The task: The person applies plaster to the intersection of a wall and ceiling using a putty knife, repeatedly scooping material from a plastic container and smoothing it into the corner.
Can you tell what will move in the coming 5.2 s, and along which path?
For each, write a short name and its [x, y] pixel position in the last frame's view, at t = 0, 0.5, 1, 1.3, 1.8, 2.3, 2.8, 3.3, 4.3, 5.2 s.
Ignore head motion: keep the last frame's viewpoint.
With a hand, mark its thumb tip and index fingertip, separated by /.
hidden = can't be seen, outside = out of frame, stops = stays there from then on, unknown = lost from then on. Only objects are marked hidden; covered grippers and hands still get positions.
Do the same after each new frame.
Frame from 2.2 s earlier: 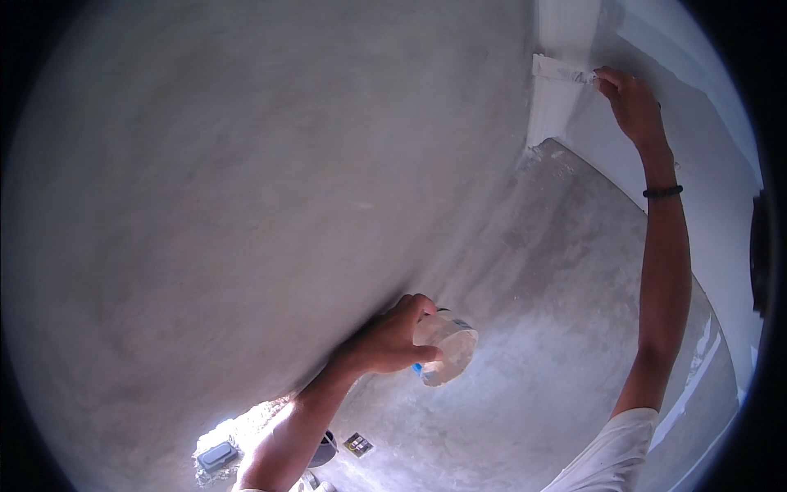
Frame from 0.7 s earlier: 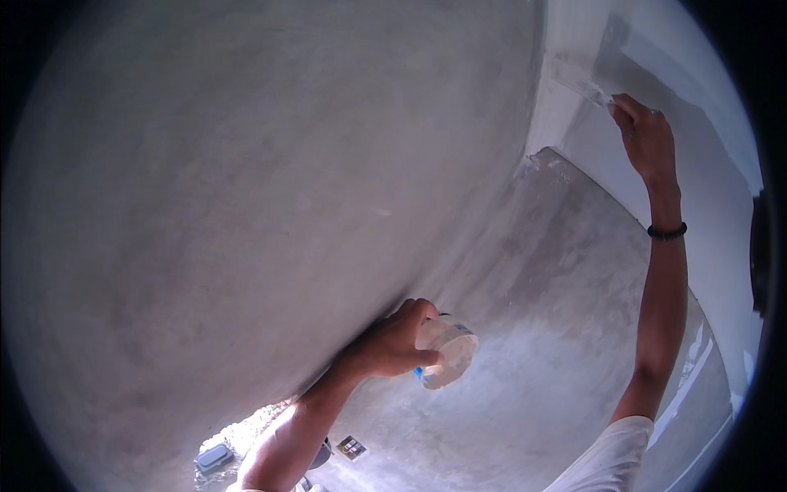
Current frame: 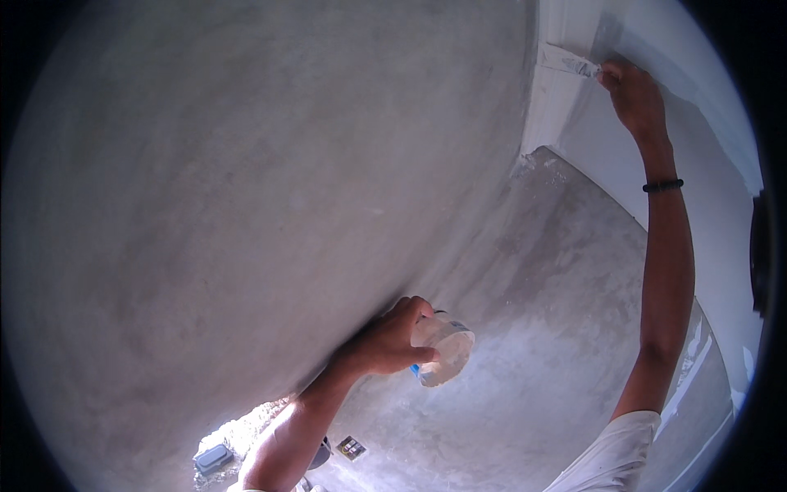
plaster-coated putty knife: [593, 70] [596, 85] [598, 77] [600, 74] [595, 60] [597, 75] [631, 106] [547, 160] [534, 111] [519, 124]
right hand: [604, 75]/[604, 69] [608, 91]/[607, 82] [612, 85]/[613, 80] [611, 80]/[609, 72] [604, 62]/[605, 56] [610, 80]/[610, 76] [633, 115]/[632, 116] [550, 160]/[537, 156] [550, 105]/[529, 98] [534, 122]/[521, 118]

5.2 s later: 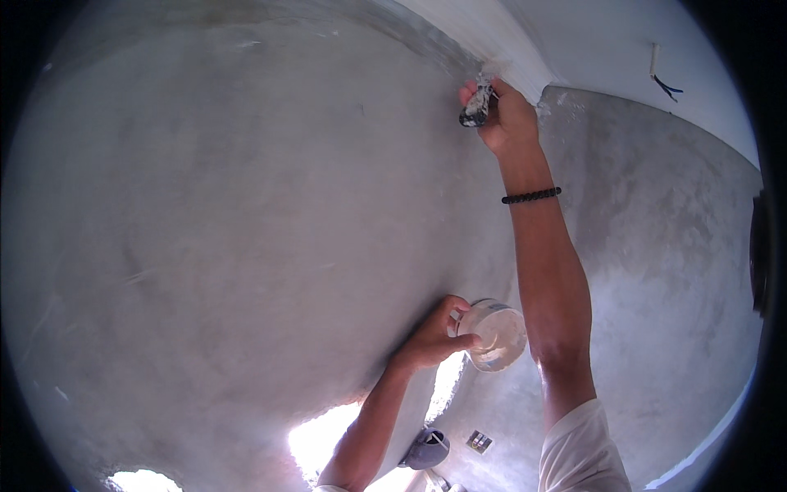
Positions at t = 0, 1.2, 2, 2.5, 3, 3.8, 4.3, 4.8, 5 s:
plaster-coated putty knife: [483, 90] [438, 73] [484, 5] [489, 18] [509, 42] [563, 84] [561, 112] [557, 122] [572, 129]
right hand: [493, 79]/[483, 81] [483, 46]/[430, 51] [508, 16]/[491, 3] [514, 27]/[494, 13] [531, 49]/[515, 37] [571, 87]/[564, 79] [571, 108]/[558, 114] [570, 130]/[555, 120] [582, 141]/[570, 131]

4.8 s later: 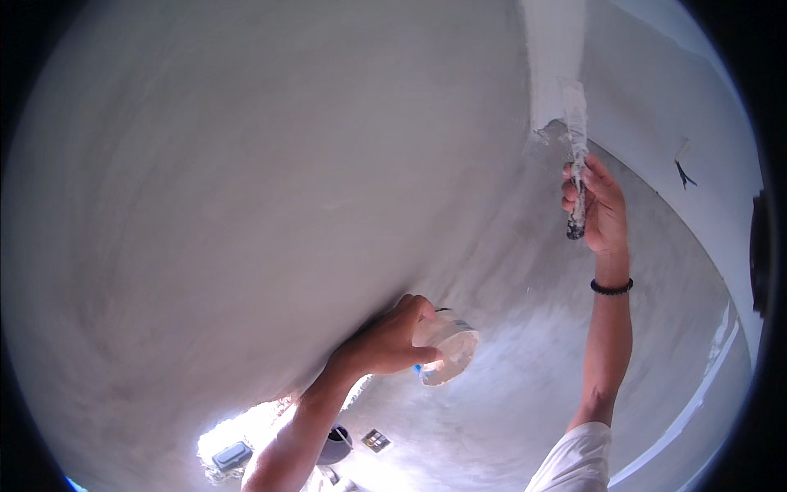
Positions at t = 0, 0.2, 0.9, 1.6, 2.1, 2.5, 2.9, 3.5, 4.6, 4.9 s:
plaster-coated putty knife: [578, 157] [581, 169] [566, 197] [457, 391] [447, 419] [446, 402] [480, 407] [447, 372] [491, 360] [552, 229]
clear plastic plaster container: [445, 348] [441, 345] [443, 346] [441, 338] [437, 340] [439, 335] [431, 351] [415, 367] stops
left hand: [434, 353]/[426, 318] [430, 357]/[426, 318] [426, 357]/[418, 314] [429, 325]/[414, 302] [430, 335]/[413, 305] [422, 338]/[413, 303] [421, 356]/[417, 317] [416, 366]/[419, 328] [422, 363]/[417, 327] [422, 362]/[413, 326]
right hand: [588, 170]/[575, 155] [587, 183]/[577, 169] [568, 200]/[562, 190] [465, 403]/[463, 392] [458, 430]/[453, 418] [453, 415]/[446, 405] [490, 415]/[488, 407] [460, 373]/[456, 367] [506, 371]/[494, 352] [547, 247]/[550, 232]

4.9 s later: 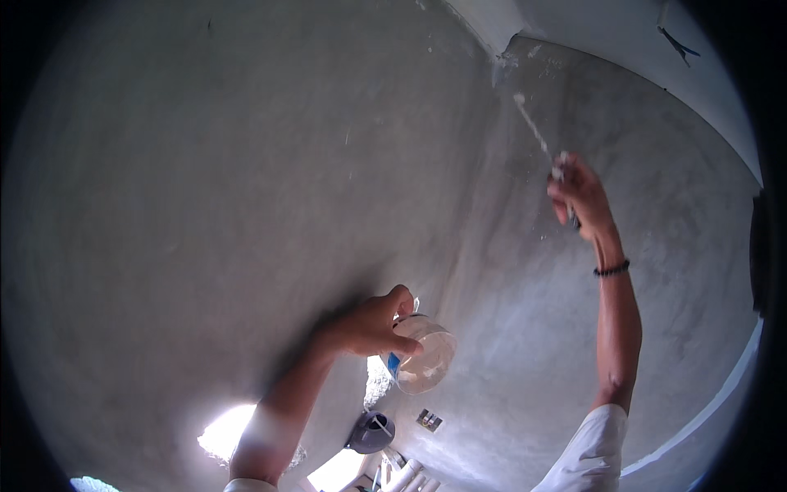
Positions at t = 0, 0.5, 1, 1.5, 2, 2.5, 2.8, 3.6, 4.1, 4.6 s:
plaster-coated putty knife: [552, 162] [550, 76] [541, 65] [538, 51] [547, 61] [538, 55] [554, 64] [544, 64] [545, 72] [545, 59]
right hand: [551, 186]/[552, 166] [557, 87]/[557, 76] [549, 71]/[547, 62] [544, 56]/[543, 47] [557, 68]/[555, 58] [547, 62]/[546, 53] [564, 73]/[562, 62] [553, 76]/[553, 66] [554, 79]/[550, 70] [553, 66]/[550, 56]

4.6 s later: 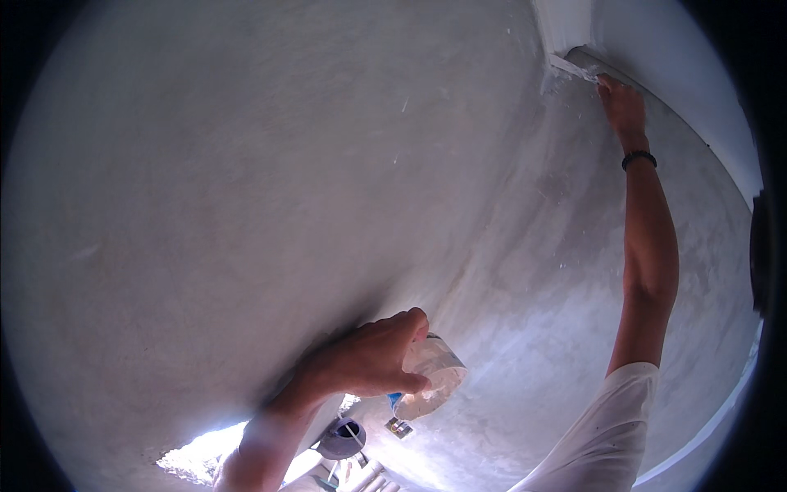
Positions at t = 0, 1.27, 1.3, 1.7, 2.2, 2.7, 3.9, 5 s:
plaster-coated putty knife: [594, 77] [614, 95] [617, 98] [592, 119] [565, 101] [547, 69] [551, 30] [541, 346]
left hand: [422, 385]/[412, 340] [424, 385]/[414, 339] [423, 385]/[413, 338] [408, 380]/[406, 332] [406, 380]/[399, 328] [414, 378]/[404, 329] [412, 376]/[405, 326] [403, 358]/[394, 322]
right hand: [600, 87]/[599, 77] [620, 105]/[619, 93] [623, 108]/[622, 97] [592, 127]/[597, 120] [560, 103]/[557, 104] [544, 66]/[540, 67] [554, 20]/[544, 25] [533, 369]/[535, 353]

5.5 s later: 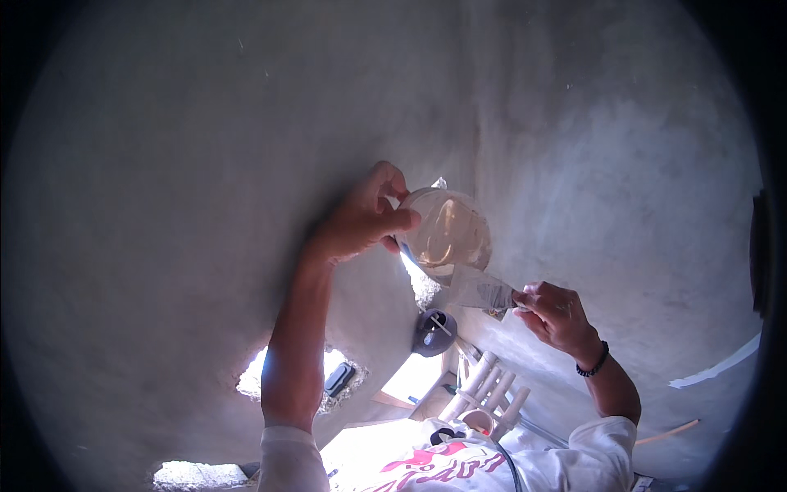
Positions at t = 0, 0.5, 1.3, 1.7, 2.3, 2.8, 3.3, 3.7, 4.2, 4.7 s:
plaster-coated putty knife: [512, 298] [508, 310] [534, 290] [517, 290] [494, 326] [579, 50] outside outside outside outside
left hand: [416, 218]/[404, 194] [416, 222]/[405, 193] [425, 244]/[412, 202] [429, 247]/[416, 203] [430, 243]/[414, 204] [434, 247]/[414, 207] [440, 251]/[421, 210] [441, 251]/[423, 211] [448, 251]/[429, 209] [446, 251]/[430, 205]
right hand: [520, 313]/[518, 295] [517, 324]/[509, 317] [548, 302]/[548, 291] [528, 302]/[527, 289] [508, 335]/[501, 331] [581, 76]/[584, 63] outside unknown

